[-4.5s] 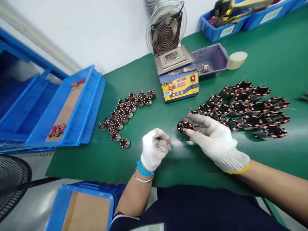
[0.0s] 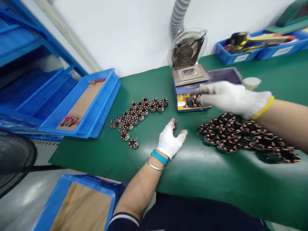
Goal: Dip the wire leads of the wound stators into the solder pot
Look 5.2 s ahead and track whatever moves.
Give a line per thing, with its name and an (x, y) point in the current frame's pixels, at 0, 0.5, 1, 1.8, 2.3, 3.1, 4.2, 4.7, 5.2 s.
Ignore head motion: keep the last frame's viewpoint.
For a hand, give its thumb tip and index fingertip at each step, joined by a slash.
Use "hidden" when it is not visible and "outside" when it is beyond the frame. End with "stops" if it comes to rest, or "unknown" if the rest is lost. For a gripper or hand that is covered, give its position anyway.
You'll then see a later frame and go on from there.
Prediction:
copper-wound stator: (133, 144) (134, 145) (196, 146) (204, 139) (206, 137) (212, 123) (196, 61) (168, 123) (201, 66)
left hand: (186, 132)/(176, 118) (139, 144)/(134, 143) (197, 152)/(195, 131) (197, 140)/(189, 141) (210, 147)/(197, 153) (173, 130)/(174, 137) (187, 131)/(181, 124) (176, 131)/(163, 117) (187, 132)/(171, 116)

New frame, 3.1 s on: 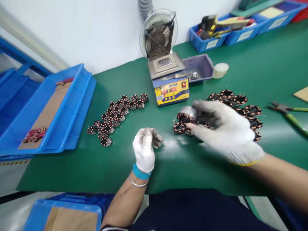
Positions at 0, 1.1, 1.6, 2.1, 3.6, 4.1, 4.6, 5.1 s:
copper-wound stator: (187, 116) (167, 49) (148, 121) (173, 55) hidden (175, 117) stops
copper-wound stator: hidden hidden hidden hidden (115, 122) (115, 122) (133, 126) (164, 133)
copper-wound stator: (121, 116) (121, 116) (121, 116) (121, 116) (121, 116) (124, 120) (132, 117) (132, 115)
left hand: (149, 130)/(154, 136) (168, 126)/(162, 118) (157, 127)/(143, 114) (168, 127)/(152, 112) (148, 119)/(136, 110) (127, 122)/(123, 120) (138, 119)/(127, 112) (165, 131)/(162, 126)
right hand: (186, 121)/(189, 103) (163, 57)/(169, 48) (147, 126)/(148, 122) (168, 61)/(176, 55) unknown

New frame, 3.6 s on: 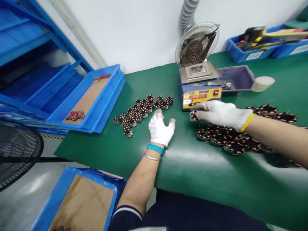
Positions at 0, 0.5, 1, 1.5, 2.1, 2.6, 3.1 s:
copper-wound stator: (138, 117) (138, 117) (157, 123) (190, 135) (199, 144) (199, 144) (211, 137)
copper-wound stator: (144, 113) (146, 117) (155, 116) (161, 112) stops
left hand: (170, 120)/(160, 110) (149, 120)/(144, 117) (159, 119)/(150, 110) (190, 133)/(185, 129) (201, 150)/(199, 134) (199, 150)/(197, 128) (186, 144)/(180, 148)

